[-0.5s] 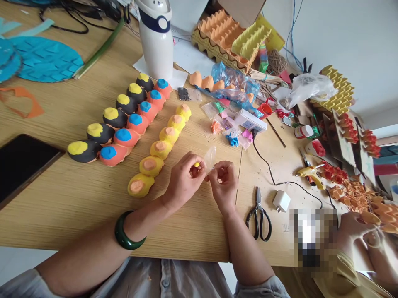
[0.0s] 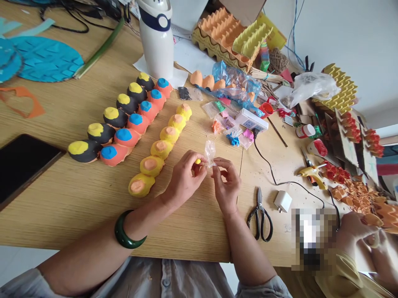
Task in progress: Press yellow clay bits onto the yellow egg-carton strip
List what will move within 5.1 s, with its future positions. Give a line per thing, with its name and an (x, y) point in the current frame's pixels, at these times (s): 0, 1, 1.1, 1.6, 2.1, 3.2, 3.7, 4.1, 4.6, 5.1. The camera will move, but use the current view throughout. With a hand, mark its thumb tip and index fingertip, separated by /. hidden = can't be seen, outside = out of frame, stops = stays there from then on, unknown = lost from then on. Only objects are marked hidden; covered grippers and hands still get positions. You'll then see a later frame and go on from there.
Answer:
small clear plastic bag: (210, 154) (208, 161) (208, 161) (211, 169) (218, 171) (210, 161) (205, 167) (206, 168) stops
small lump of yellow clay: (198, 161) hidden hidden hidden hidden hidden hidden hidden (201, 170) hidden
left hand: (203, 164)/(206, 163) (204, 165)/(203, 159) (202, 164)/(203, 156) (208, 168)/(207, 161) (215, 174)/(218, 157) (207, 161)/(211, 155) (205, 166)/(219, 150) (206, 170)/(223, 149) (209, 173)/(219, 157) (210, 160)/(214, 157)
right hand: (214, 166)/(212, 166) (210, 167)/(209, 167) (210, 167)/(210, 167) (216, 162)/(216, 159) (223, 159)/(220, 155) (214, 164)/(214, 165) (204, 166)/(206, 170) (208, 164)/(207, 170) (206, 164)/(207, 171) (213, 163)/(212, 166)

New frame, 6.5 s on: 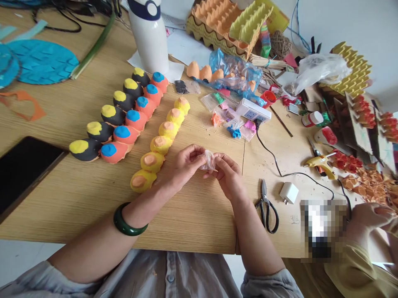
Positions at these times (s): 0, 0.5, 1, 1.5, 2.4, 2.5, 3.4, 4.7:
small lump of yellow clay: hidden hidden (205, 155) (206, 160) (207, 161) (206, 160) (211, 158) (213, 159)
left hand: (211, 157)/(207, 156) (212, 160)/(209, 159) (212, 155)/(207, 154) (201, 160)/(203, 160) (203, 161)/(204, 146) (203, 161)/(205, 149) (208, 159)/(215, 155) (214, 159)/(208, 165)
right hand: (215, 156)/(212, 160) (212, 158)/(211, 159) (213, 157)/(215, 158) (215, 156)/(214, 158) (212, 159)/(211, 161) (213, 157)/(213, 160) (214, 157)/(218, 152) (216, 157)/(216, 155)

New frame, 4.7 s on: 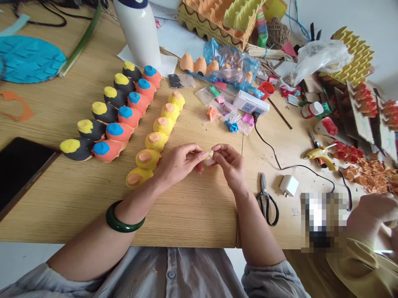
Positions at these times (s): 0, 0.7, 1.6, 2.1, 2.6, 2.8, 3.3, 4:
small clear plastic bag: (209, 159) (209, 149) (209, 154) (209, 151) (202, 145) (203, 147) stops
small lump of yellow clay: (210, 154) (207, 151) (203, 157) (213, 152) (223, 146) (221, 148) stops
left hand: (210, 154)/(205, 160) (209, 150)/(205, 149) (206, 154)/(211, 143) (208, 148)/(206, 136) (200, 144)/(200, 133) (203, 147)/(203, 135) (198, 146)/(201, 135) (203, 147)/(200, 140)
right hand: (213, 151)/(213, 150) (212, 154)/(210, 143) (213, 152)/(214, 150) (212, 153)/(215, 141) (221, 147)/(222, 143) (217, 151)/(214, 145) (223, 154)/(222, 147) (218, 154)/(218, 147)

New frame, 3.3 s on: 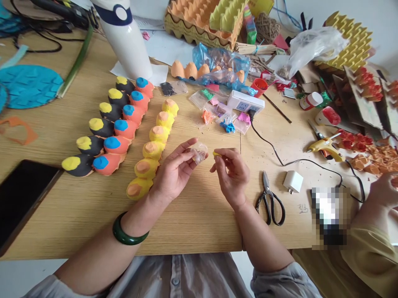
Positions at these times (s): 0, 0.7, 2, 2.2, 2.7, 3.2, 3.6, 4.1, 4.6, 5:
small clear plastic bag: (200, 153) (202, 153) (201, 156) (201, 157) (201, 157) (202, 155) (201, 156) (196, 157) (201, 162) (204, 163)
left hand: (193, 151)/(195, 140) (199, 152)/(196, 144) (199, 152)/(198, 140) (197, 152)/(197, 141) (197, 152)/(198, 146) (198, 152)/(198, 145) (199, 153)/(199, 144) (191, 149)/(197, 143) (198, 156)/(205, 146) (210, 167)/(208, 145)
right hand: (218, 157)/(216, 150) (214, 158)/(213, 150) (215, 156)/(209, 148) (214, 156)/(208, 150) (211, 160)/(205, 153) (215, 159)/(210, 147) (212, 160)/(203, 149) (226, 149)/(220, 144) (208, 154)/(205, 159) (205, 157)/(209, 162)

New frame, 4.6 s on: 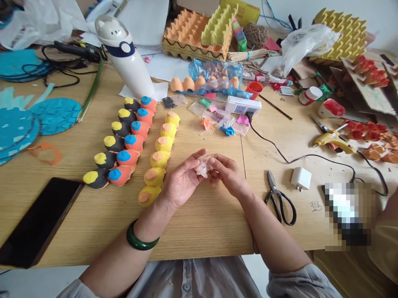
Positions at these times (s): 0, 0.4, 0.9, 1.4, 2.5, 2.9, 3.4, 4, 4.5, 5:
small clear plastic bag: (203, 166) (205, 166) (193, 162) (208, 158) (209, 158) (211, 155) (212, 157) (216, 158) (211, 153) (215, 155)
small lump of yellow clay: hidden hidden (212, 178) hidden hidden (226, 160) (222, 163) hidden hidden hidden
left hand: (200, 161)/(205, 150) (211, 170)/(209, 150) (195, 160)/(193, 156) (207, 161)/(205, 154) (207, 158)/(206, 156) (205, 157)/(206, 156) (196, 160)/(208, 157) (201, 164)/(215, 163) (198, 157)/(203, 155) (204, 159)/(205, 148)
right hand: (208, 158)/(207, 163) (206, 161)/(212, 165) (194, 175)/(196, 176) (209, 155)/(213, 160) (213, 154)/(217, 156) (212, 156)/(213, 159) (211, 157)/(214, 162) (214, 153)/(216, 162) (210, 158)/(215, 162) (212, 157)/(221, 162)

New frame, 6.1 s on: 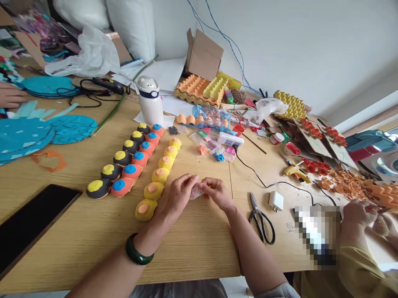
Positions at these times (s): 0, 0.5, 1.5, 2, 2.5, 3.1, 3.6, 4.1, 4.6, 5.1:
small clear plastic bag: (197, 190) (197, 189) (188, 132) stops
small lump of yellow clay: hidden hidden hidden (203, 172) (201, 179) (203, 179) (201, 179) (201, 177) (199, 179) (198, 179)
left hand: (201, 175)/(196, 187) (193, 171)/(197, 177) (198, 178)/(202, 177) (197, 172)/(201, 170) (201, 174)/(199, 182) (202, 175)/(200, 182) (199, 171)/(199, 184) (199, 174)/(201, 190) (158, 184)/(158, 173) (162, 187)/(162, 173)
right hand: (197, 183)/(202, 192) (198, 181)/(203, 190) (198, 131)/(198, 130) (205, 169)/(202, 172) (198, 182)/(198, 178) (205, 174)/(203, 187) (201, 180)/(200, 180) (203, 177)/(202, 184) (196, 179)/(196, 179) (198, 179)/(196, 178)

